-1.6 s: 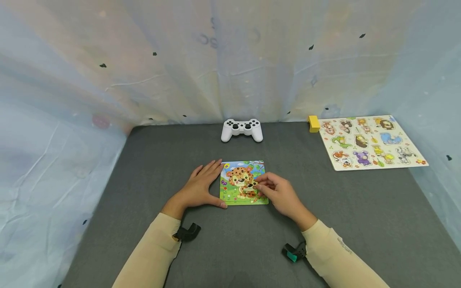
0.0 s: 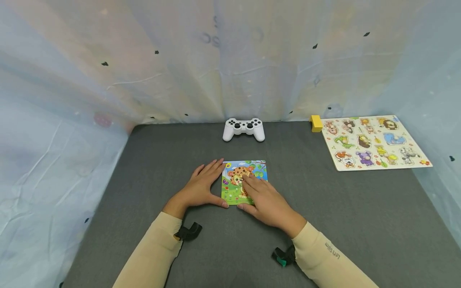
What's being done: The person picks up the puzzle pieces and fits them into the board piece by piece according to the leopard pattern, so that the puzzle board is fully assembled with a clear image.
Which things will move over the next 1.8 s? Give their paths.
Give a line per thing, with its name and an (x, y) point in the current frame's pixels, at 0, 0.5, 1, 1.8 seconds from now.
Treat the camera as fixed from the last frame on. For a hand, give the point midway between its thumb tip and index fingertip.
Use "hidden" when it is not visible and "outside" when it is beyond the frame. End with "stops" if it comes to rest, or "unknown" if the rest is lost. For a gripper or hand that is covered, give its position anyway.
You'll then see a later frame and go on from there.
right hand: (237, 195) (237, 197) (239, 196) (253, 183)

